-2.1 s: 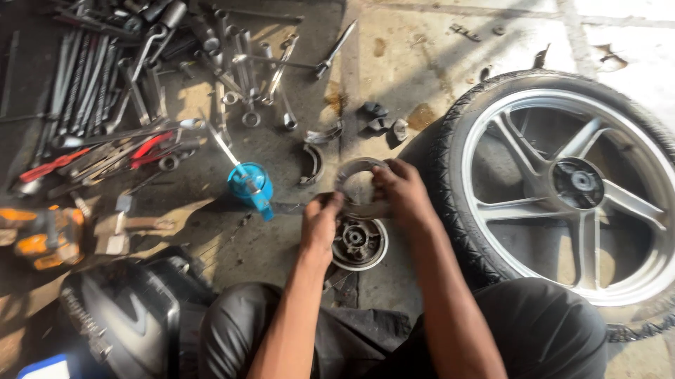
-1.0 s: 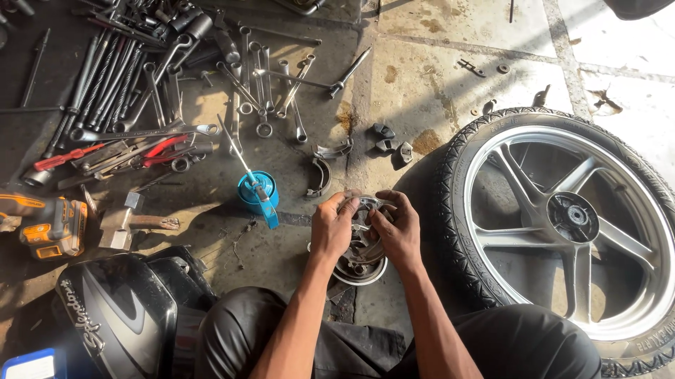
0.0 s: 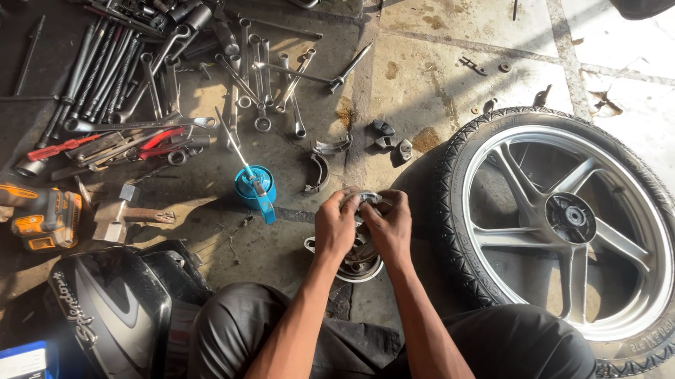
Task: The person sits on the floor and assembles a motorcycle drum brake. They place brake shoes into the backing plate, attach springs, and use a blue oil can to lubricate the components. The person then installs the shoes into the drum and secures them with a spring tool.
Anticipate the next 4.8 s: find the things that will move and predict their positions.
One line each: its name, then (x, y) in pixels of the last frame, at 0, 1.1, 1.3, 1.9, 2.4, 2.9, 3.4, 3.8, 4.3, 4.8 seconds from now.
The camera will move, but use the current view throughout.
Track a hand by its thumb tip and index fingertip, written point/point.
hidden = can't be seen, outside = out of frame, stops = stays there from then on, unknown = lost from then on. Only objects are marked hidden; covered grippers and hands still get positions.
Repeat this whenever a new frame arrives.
pair of curved brake shoes with springs: (362, 221) (364, 215) (360, 217) (369, 216) (378, 217) (375, 216) (375, 210) (371, 208) (366, 206) (354, 195)
left hand: (356, 193)/(360, 191) (360, 194)/(358, 195) (356, 196)/(352, 196) (362, 195)/(362, 196) (367, 192)/(362, 182) (373, 197)/(367, 190) (360, 184)/(370, 183) (361, 190)/(365, 180) (359, 187)/(360, 176) (341, 173)/(340, 173)
right hand: (364, 203)/(378, 194) (374, 192)/(368, 199) (367, 192)/(363, 200) (380, 195)/(375, 195) (383, 193)/(378, 193) (384, 194)/(378, 197) (399, 187)/(385, 188) (385, 183)/(379, 187) (380, 180)/(376, 186) (378, 187)/(369, 187)

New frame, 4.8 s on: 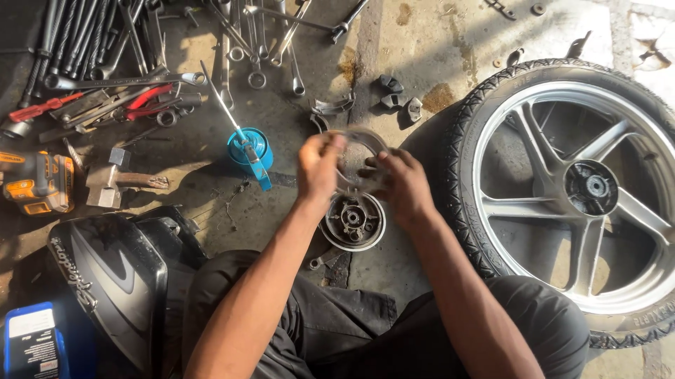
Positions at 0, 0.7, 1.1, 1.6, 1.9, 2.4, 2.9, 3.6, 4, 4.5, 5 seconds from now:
pair of curved brake shoes with springs: (356, 162) (358, 211) (357, 213) (360, 207) (378, 185) (358, 211) (359, 210) (363, 207) (360, 210) (361, 216) (357, 208)
left hand: (342, 137)/(342, 137) (367, 180)/(360, 172) (349, 184)/(347, 197) (363, 180)/(358, 185) (379, 156)/(375, 155) (355, 186)/(356, 185) (354, 191)/(349, 191) (362, 185)/(361, 192) (359, 188)/(342, 184) (358, 181)/(328, 175) (349, 183)/(323, 178)
right hand: (383, 155)/(373, 153) (370, 185)/(369, 183) (376, 188)/(364, 195) (374, 179)/(365, 186) (403, 162)/(392, 165) (369, 186)/(370, 183) (365, 193)/(374, 185) (374, 189)/(376, 191) (372, 192)/(385, 192) (384, 182)/(392, 186) (391, 189)/(395, 191)

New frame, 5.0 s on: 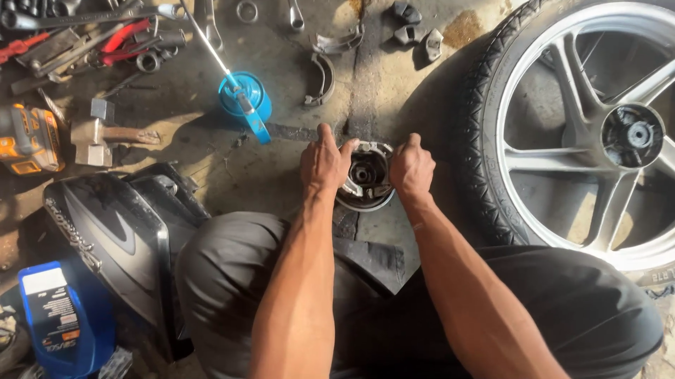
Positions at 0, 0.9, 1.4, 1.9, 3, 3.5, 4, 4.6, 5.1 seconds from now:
pair of curved brake shoes with springs: (365, 171) (372, 180) (360, 173) (362, 179) (363, 184) (358, 177) (363, 183) stops
round metal brake backing plate: (364, 178) (364, 178) (364, 178) (364, 178) (364, 178) (364, 178) (364, 178) (367, 197) (368, 195)
left hand: (356, 143)/(327, 137) (360, 144)/(343, 147) (339, 141)/(321, 139) (351, 138)/(342, 148) (361, 146)/(355, 156) (345, 134)/(331, 139) (358, 151)/(360, 142) (346, 220)/(353, 181) (367, 230)/(358, 180)
right hand: (402, 149)/(407, 151) (386, 146)/(389, 149) (373, 135)/(378, 141) (365, 146)/(371, 146) (373, 143)/(378, 149) (374, 140)/(378, 147) (376, 164)/(379, 158) (367, 226)/(377, 183) (378, 182)/(378, 178)

